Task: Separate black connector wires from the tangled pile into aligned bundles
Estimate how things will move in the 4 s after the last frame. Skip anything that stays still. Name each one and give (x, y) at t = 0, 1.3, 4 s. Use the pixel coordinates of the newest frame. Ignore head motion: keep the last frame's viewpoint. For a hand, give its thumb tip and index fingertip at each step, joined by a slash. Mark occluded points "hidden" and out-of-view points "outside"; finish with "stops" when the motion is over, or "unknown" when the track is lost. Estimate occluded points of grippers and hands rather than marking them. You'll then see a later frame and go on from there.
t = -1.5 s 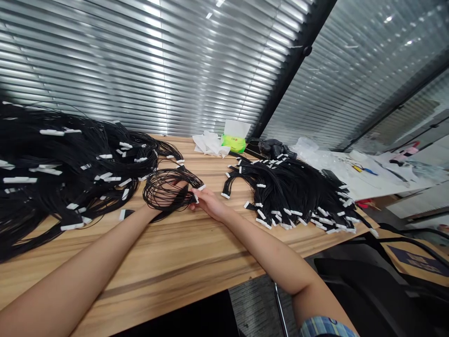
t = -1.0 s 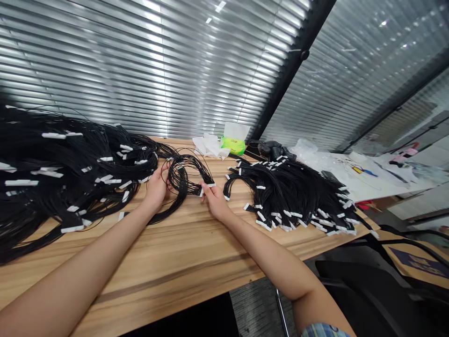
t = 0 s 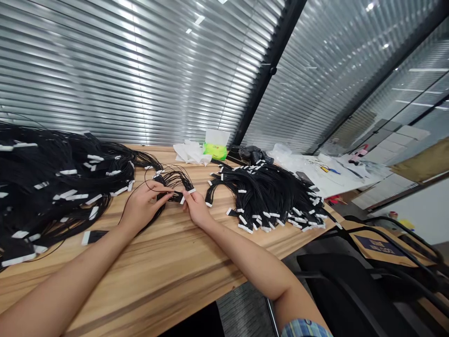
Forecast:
black wire bundle with white connectors: (175, 184) (184, 178) (165, 188)
left hand: (171, 194)/(173, 190) (173, 196)/(170, 198) (149, 180)/(150, 168)
right hand: (183, 189)/(183, 201) (194, 181)/(194, 188) (177, 196)/(173, 204)

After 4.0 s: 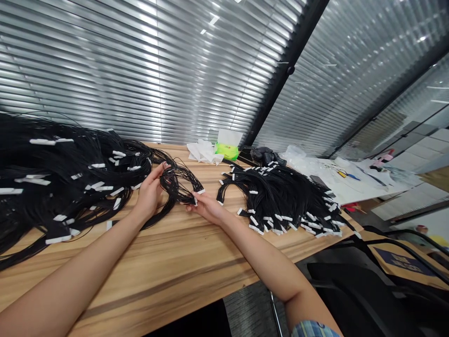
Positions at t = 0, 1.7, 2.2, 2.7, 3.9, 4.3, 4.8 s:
black wire bundle with white connectors: (180, 183) (164, 202) (169, 195) (174, 189) (194, 179) (202, 175) (189, 183)
right hand: (192, 192)/(188, 200) (187, 199)/(183, 202) (189, 194)/(186, 201) (193, 190)/(190, 196) (202, 180)/(198, 188) (207, 179)/(205, 188) (196, 188)/(195, 197)

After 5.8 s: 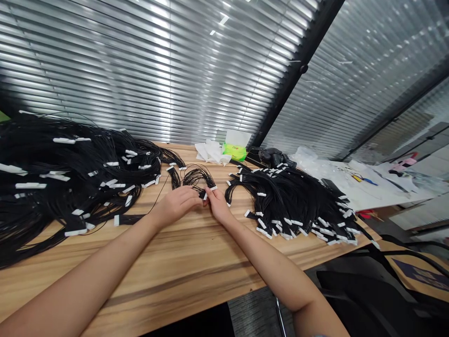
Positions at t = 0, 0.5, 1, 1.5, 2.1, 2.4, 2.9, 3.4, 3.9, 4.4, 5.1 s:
black wire bundle with white connectors: (197, 181) (204, 180) (193, 183) (194, 184) (193, 185) (194, 184) (206, 178) (192, 186) (195, 185) stops
left hand: (197, 202)/(200, 202) (188, 188)/(191, 183) (184, 185)/(186, 168) (189, 189)/(193, 187) (191, 189)/(194, 186) (190, 187)/(193, 184) (195, 193)/(195, 193) (183, 179)/(184, 179) (187, 181)/(183, 182) (187, 183)/(189, 183) (193, 190)/(197, 186)
right hand: (205, 185)/(206, 195) (210, 182)/(207, 191) (202, 189)/(201, 197) (202, 188)/(199, 196) (201, 190)/(199, 200) (200, 189)/(200, 199) (212, 182)/(209, 187) (201, 188)/(200, 196) stops

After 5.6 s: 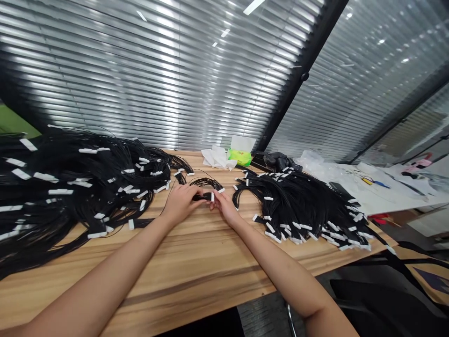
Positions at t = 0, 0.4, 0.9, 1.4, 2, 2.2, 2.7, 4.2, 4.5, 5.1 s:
black wire bundle with white connectors: (205, 188) (208, 185) (107, 112) hidden hidden hidden hidden hidden hidden hidden
short black wire bundle with white connectors: (239, 189) (239, 189) (239, 189) (239, 189) (237, 197) (237, 199) (255, 191) (236, 210) stops
left hand: (203, 198)/(200, 195) (193, 193)/(198, 183) (193, 193)/(195, 174) (198, 194)/(198, 189) (188, 192)/(191, 192) stops
right hand: (214, 189)/(208, 193) (225, 182)/(220, 181) (112, 156)/(106, 143) (183, 212)/(176, 197) (233, 217)/(237, 215) (231, 217)/(235, 215) (267, 174)/(265, 171) (287, 208)/(291, 204) (292, 194)/(299, 201) (298, 191)/(300, 199)

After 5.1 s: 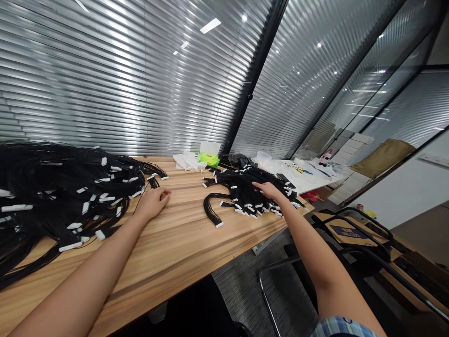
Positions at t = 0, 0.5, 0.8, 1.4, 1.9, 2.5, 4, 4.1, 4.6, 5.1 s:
black wire bundle with white connectors: hidden (209, 163) (183, 180) (185, 178) (178, 178) (181, 186) (163, 187) (163, 187) (166, 189) (182, 180)
left hand: (168, 195)/(170, 194) (175, 193)/(164, 173) (169, 189)/(170, 191) (171, 194)/(167, 195) (173, 190)/(172, 189) (175, 193)/(173, 192) (180, 195)/(183, 191) (180, 196)/(182, 191) (186, 197)/(186, 195) (177, 185)/(178, 190)
right hand: (253, 182)/(255, 188) (224, 176)/(217, 176) (200, 199)/(195, 204) (205, 189)/(206, 189) (182, 193)/(173, 199) (177, 203)/(171, 209) (179, 200)/(178, 205) (179, 202)/(176, 208) (179, 203)/(176, 213) (188, 192)/(184, 199)

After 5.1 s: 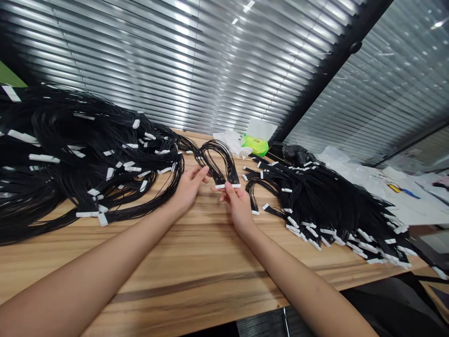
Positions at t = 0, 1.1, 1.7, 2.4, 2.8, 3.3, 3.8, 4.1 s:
black wire bundle with white connectors: (219, 161) (234, 155) (220, 158) (217, 159) (226, 155) stops
left hand: (211, 167)/(211, 173) (193, 162)/(192, 166) (206, 169)/(208, 166) (208, 174)/(210, 183) (208, 172)/(212, 168) (214, 174)/(212, 178) (198, 169)/(203, 174) (198, 170)/(201, 175)
right hand: (225, 180)/(217, 188) (240, 175)/(232, 185) (231, 182)/(227, 199) (229, 183)/(224, 198) (236, 180)/(231, 198) stops

